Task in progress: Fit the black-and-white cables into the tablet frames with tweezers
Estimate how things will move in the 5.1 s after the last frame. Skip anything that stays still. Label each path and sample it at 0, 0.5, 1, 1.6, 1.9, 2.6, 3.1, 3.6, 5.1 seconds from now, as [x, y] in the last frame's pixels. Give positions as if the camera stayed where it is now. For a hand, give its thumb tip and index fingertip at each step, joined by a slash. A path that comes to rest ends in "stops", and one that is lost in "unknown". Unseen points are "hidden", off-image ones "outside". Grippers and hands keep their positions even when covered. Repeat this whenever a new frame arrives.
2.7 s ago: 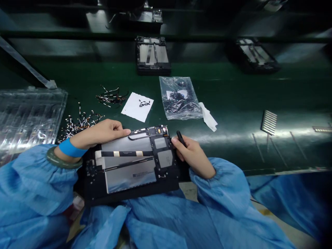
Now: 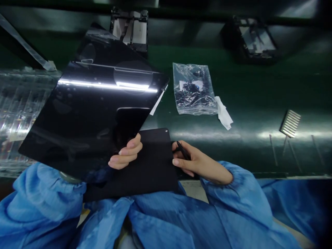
black tablet frame with silver panel: hidden hidden [131, 155] [160, 102] [148, 113] [143, 117] [133, 134] [133, 147] [139, 156]
black foam pad: [145, 165] [145, 164] [172, 176] [190, 142] [177, 147] [173, 154] [171, 162] [176, 169] [178, 172]
black tweezers: [183, 151] [182, 156] [186, 148] [240, 109] [217, 116] [217, 116] [209, 125] [201, 134] [161, 129]
right hand: [169, 163]/[170, 153] [168, 170]/[169, 163] [180, 153]/[165, 145] [213, 116]/[201, 108] [193, 121]/[182, 110] [191, 123]/[176, 109] [186, 133]/[169, 115] [182, 142]/[168, 128] [163, 125]/[159, 126]

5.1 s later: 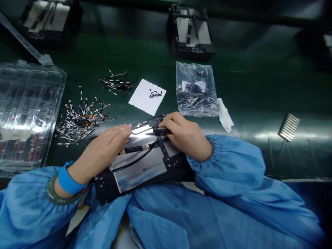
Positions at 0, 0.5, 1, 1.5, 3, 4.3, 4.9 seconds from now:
black tweezers: [162, 130] [151, 126] [161, 126] [140, 141] [144, 138] [135, 149] [137, 148]
left hand: [126, 144]/[134, 133] [126, 145]/[135, 135] [123, 137]/[131, 129] [122, 134]/[129, 127] [123, 139]/[128, 131] [126, 143]/[136, 133] [127, 145]/[137, 135]
right hand: [165, 126]/[160, 127] [161, 124]/[157, 124] [158, 117]/[154, 115] [141, 134]/[133, 127] [142, 129]/[134, 128] [147, 137]/[142, 134] [151, 135]/[142, 132]

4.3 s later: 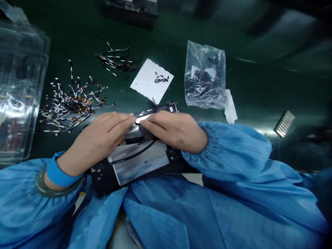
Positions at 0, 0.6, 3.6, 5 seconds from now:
black tablet frame with silver panel: [136, 151] [137, 149] outside outside
black tablet frame with silver panel: [132, 5] hidden outside [149, 151]
black tweezers: [136, 140] [138, 139] [256, 95] [258, 119]
right hand: [150, 127]/[143, 124] [154, 125]/[144, 121] [244, 79]/[218, 88] [242, 112]/[235, 110]

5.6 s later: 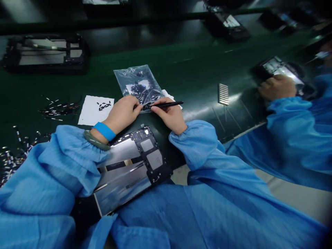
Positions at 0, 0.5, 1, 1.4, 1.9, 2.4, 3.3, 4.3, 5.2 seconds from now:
black tablet frame with silver panel: [124, 172] [124, 172] [124, 172] [124, 172] [124, 172] [121, 175] [110, 196] stops
black tweezers: [166, 104] [165, 104] [167, 103] [147, 111] [129, 121] [128, 127] [130, 129] [114, 142] [95, 139]
empty clear plastic tray: outside outside outside outside outside outside outside outside [82, 138]
small black component: hidden [142, 106] [142, 108] [124, 128] [103, 146] [86, 155] hidden hidden hidden
left hand: [141, 106]/[138, 110] [141, 105]/[138, 111] [140, 107]/[141, 104] [129, 136]/[128, 135] [105, 151]/[104, 146] [74, 159]/[77, 152] outside outside unknown
right hand: [150, 107]/[153, 105] [149, 107]/[152, 104] [150, 105]/[154, 106] [129, 115]/[133, 119] [111, 123]/[120, 127] [104, 141]/[116, 137] [110, 139]/[119, 138] [95, 144]/[105, 147] [75, 156]/[82, 146]

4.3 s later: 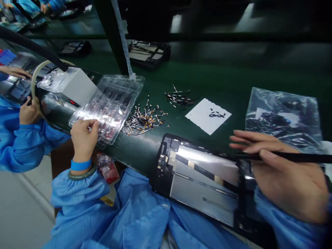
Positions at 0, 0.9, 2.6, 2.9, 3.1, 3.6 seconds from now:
black tweezers: [285, 157] [258, 139] [154, 110] [135, 105] [134, 103] [160, 99]
empty clear plastic tray: [108, 107] [195, 123] [130, 116] [108, 119] [104, 117] hidden
clear tray of flex cables: [106, 113] hidden [103, 99] [108, 108] [107, 110] [104, 109]
clear plastic tray lid: hidden hidden [103, 94] [107, 104] stops
right hand: [246, 142]/[244, 150] [217, 138]/[213, 133] [139, 117]/[140, 119] [126, 111]/[127, 114] [128, 114]/[128, 114] [152, 113]/[148, 113]

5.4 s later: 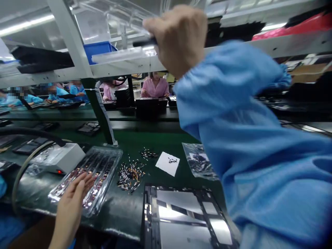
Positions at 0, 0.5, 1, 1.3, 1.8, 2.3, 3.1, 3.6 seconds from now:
black tweezers: [145, 43] [154, 114] [161, 169] [175, 176] [161, 183] [158, 179] [154, 195] [171, 184]
black flex cable: hidden hidden hidden [104, 173] [111, 161] [123, 165] [146, 173] [147, 174]
left hand: [84, 178]/[86, 176] [92, 183]/[93, 179] [109, 178]/[107, 172] [108, 171]/[106, 172] [109, 162]/[112, 162] unknown

